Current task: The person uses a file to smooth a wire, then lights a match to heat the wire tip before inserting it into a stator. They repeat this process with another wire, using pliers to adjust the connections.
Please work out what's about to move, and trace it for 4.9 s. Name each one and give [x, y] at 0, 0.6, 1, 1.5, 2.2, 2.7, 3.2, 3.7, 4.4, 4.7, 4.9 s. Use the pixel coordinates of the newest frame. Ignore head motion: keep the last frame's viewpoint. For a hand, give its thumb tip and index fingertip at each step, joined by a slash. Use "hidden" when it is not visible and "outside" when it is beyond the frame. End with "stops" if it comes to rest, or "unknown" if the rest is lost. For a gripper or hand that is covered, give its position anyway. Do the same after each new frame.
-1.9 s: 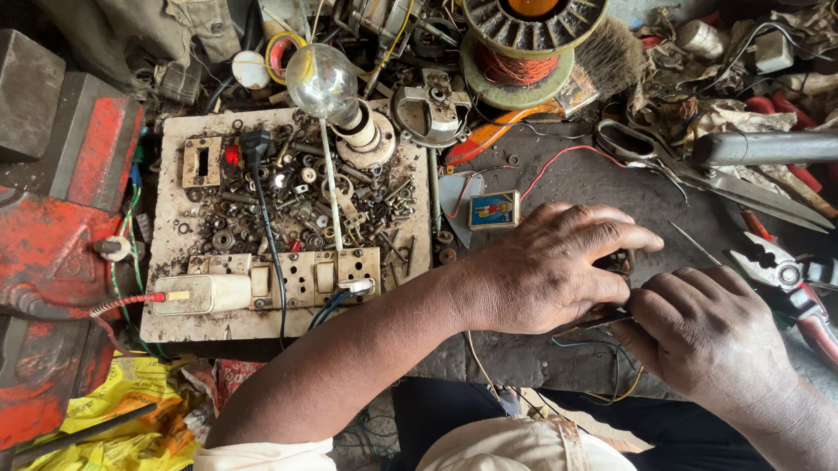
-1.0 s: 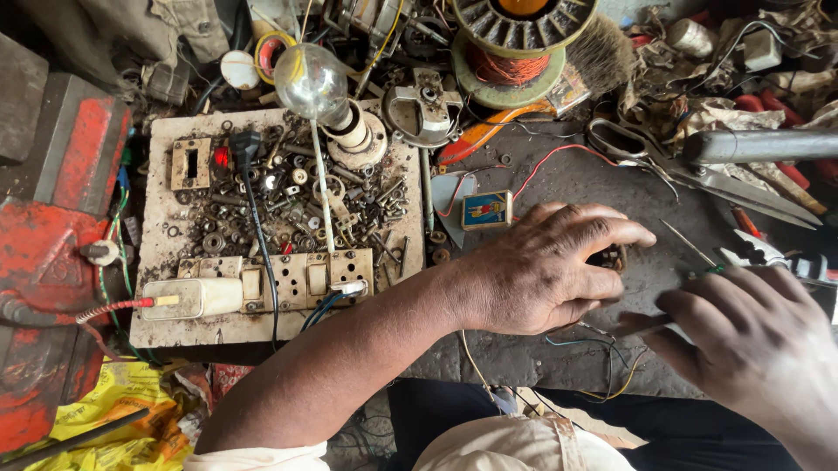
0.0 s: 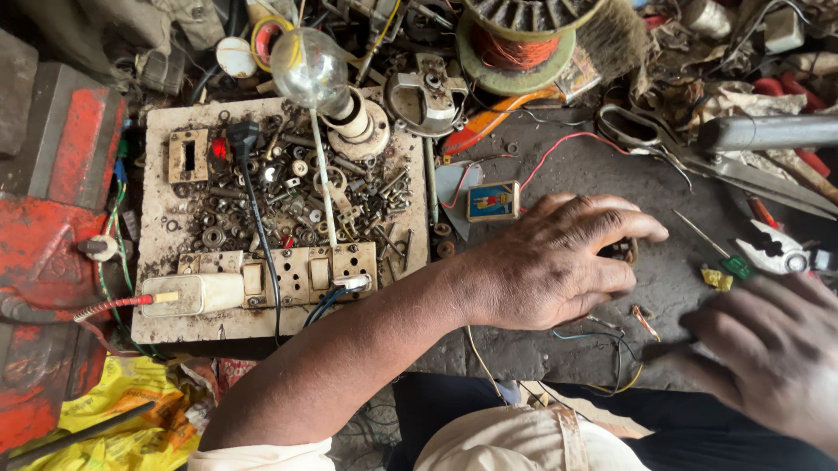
flat metal file blade: [670, 349] [614, 311] [660, 384] [629, 341] [630, 325] [634, 325] [681, 318] [636, 328] [627, 316] [650, 323] [648, 318]
right hand: [662, 361]/[689, 321] [622, 320]/[664, 306] [678, 392]/[667, 339] [636, 374]/[627, 318] [614, 351]/[629, 306] [610, 344]/[634, 303] [667, 348]/[694, 307] [628, 352]/[634, 303] [609, 340]/[628, 302] [638, 350]/[660, 314] [727, 329]/[710, 316]

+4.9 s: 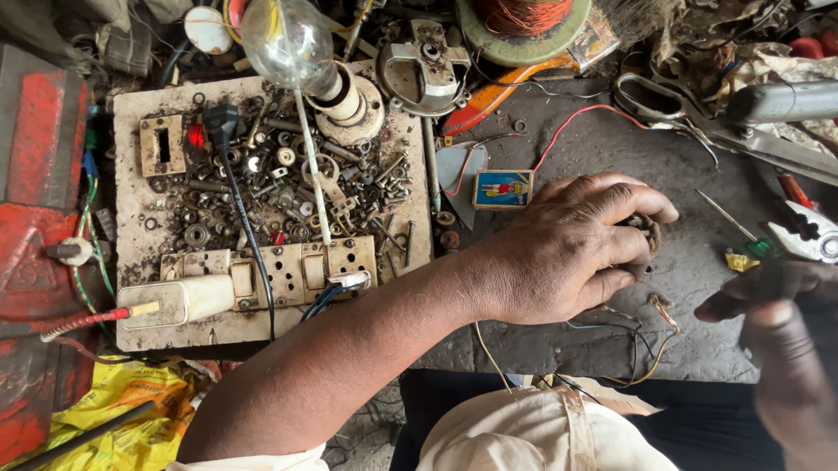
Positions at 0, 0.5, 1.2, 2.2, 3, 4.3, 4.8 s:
flat metal file blade: [665, 298] [661, 283] [762, 293] [648, 302] [666, 351] [666, 316] [742, 350]
left hand: [633, 288]/[636, 270] [631, 290]/[638, 264] [638, 290]/[640, 272] [632, 304]/[644, 274] [628, 297]/[630, 287] [629, 296]/[639, 280] [634, 298]/[634, 287]
right hand: [746, 306]/[729, 293] [641, 319]/[659, 260] [730, 315]/[745, 286] [653, 322]/[666, 285] [679, 378]/[646, 325] [647, 340]/[675, 297] [744, 330]/[732, 321]

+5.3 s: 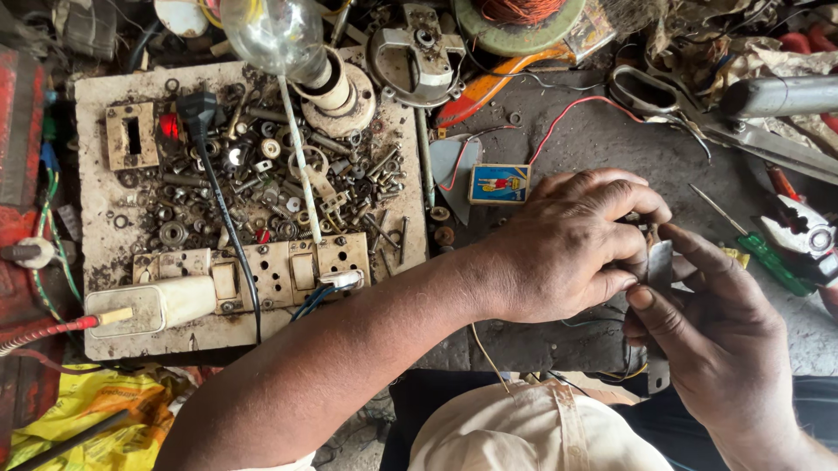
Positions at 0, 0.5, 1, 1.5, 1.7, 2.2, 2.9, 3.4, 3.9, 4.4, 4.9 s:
flat metal file blade: [659, 307] [679, 314] [717, 311] [644, 290] [644, 290] [725, 352] [658, 313] [656, 307] [794, 298] outside outside
yellow wire with copper tip: [639, 369] [639, 369] [639, 369] [639, 369] [639, 369] [639, 369] [639, 369] [639, 369] [639, 369] [639, 369] [668, 361]
right hand: [640, 300]/[660, 236] [686, 308]/[698, 257] [727, 309]/[725, 292] [645, 310]/[658, 264] [648, 313]/[654, 270] [707, 369]/[694, 329] [645, 345]/[654, 297] [633, 337]/[648, 295] [722, 314]/[752, 291] [749, 292]/[784, 271] [645, 297]/[672, 283]

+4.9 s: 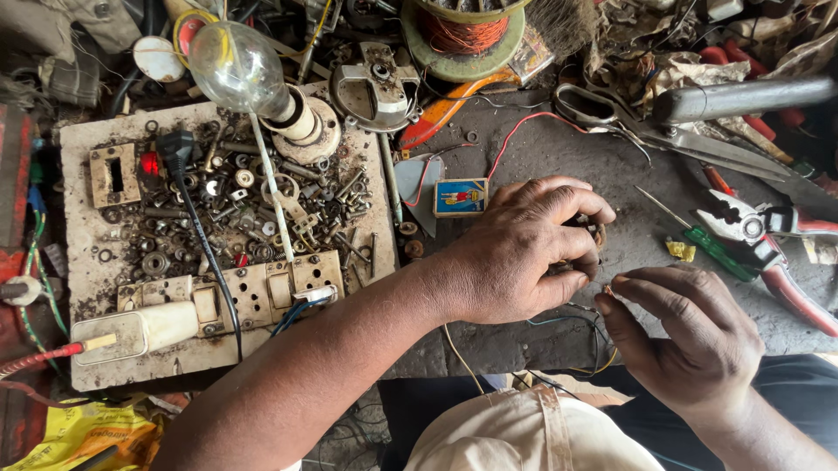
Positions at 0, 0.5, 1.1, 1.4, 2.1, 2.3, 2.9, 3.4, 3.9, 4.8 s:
small round motor stator: [584, 234] [586, 233] [585, 236] [583, 234] [583, 232] [584, 233] [585, 233] [585, 232] [583, 234] [611, 232]
yellow wire with copper tip: [614, 349] [622, 341] [627, 340] [629, 339] [628, 337] [628, 338] [627, 339] [628, 338] [627, 336] [711, 400]
left hand: [583, 287]/[581, 271] [583, 291]/[582, 272] [584, 282]/[579, 272] [584, 279]/[581, 268] [587, 276]/[584, 265] [587, 278]/[584, 267] [586, 277]/[583, 266] [587, 276]/[582, 265] [586, 277]/[581, 263] [604, 266]/[599, 254]
right hand: [602, 296]/[621, 280] [609, 296]/[610, 283] [624, 313]/[639, 277] [632, 315]/[648, 292] [621, 299]/[626, 284] [621, 297]/[623, 284] [626, 298]/[636, 278] [616, 297]/[620, 286] [619, 294]/[626, 280] [629, 297]/[640, 281]

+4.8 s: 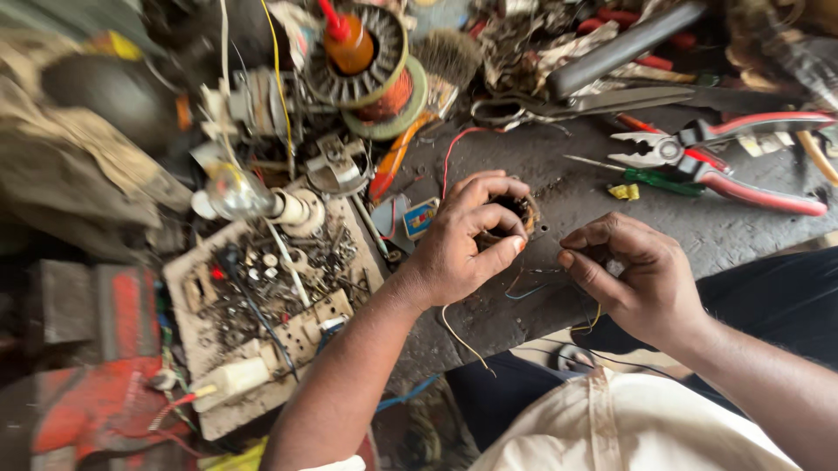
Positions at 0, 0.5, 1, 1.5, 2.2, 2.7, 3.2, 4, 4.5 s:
yellow wire with copper tip: [598, 310] [620, 315] [604, 277] [605, 326] [605, 303] [596, 311] [590, 309] [597, 302] [590, 316]
left hand: [518, 244]/[513, 237] [529, 253]/[526, 248] [530, 251]/[525, 246] [529, 253]/[526, 246] [524, 246]/[522, 241] stops
right hand: [567, 262]/[570, 246] [572, 289]/[570, 239] [559, 286]/[558, 236] [558, 283]/[554, 237] [566, 295]/[555, 268] [566, 265]/[532, 257] [562, 260]/[523, 247] [558, 230]/[554, 234] [558, 256]/[529, 242]

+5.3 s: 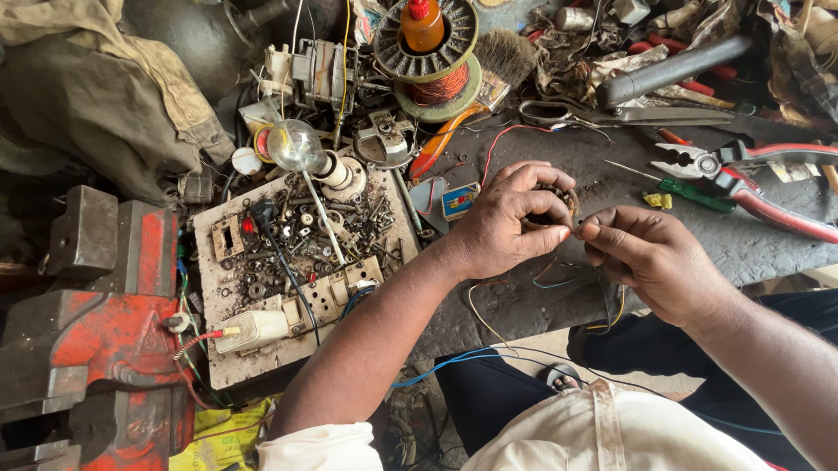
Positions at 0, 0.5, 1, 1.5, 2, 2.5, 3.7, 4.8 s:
right hand: [595, 229]/[585, 237] [599, 249]/[581, 228] [584, 241]/[577, 243] [596, 244]/[579, 225] [589, 228]/[579, 248] [594, 231]/[585, 237] [586, 238]/[579, 250] [600, 239]/[606, 217]

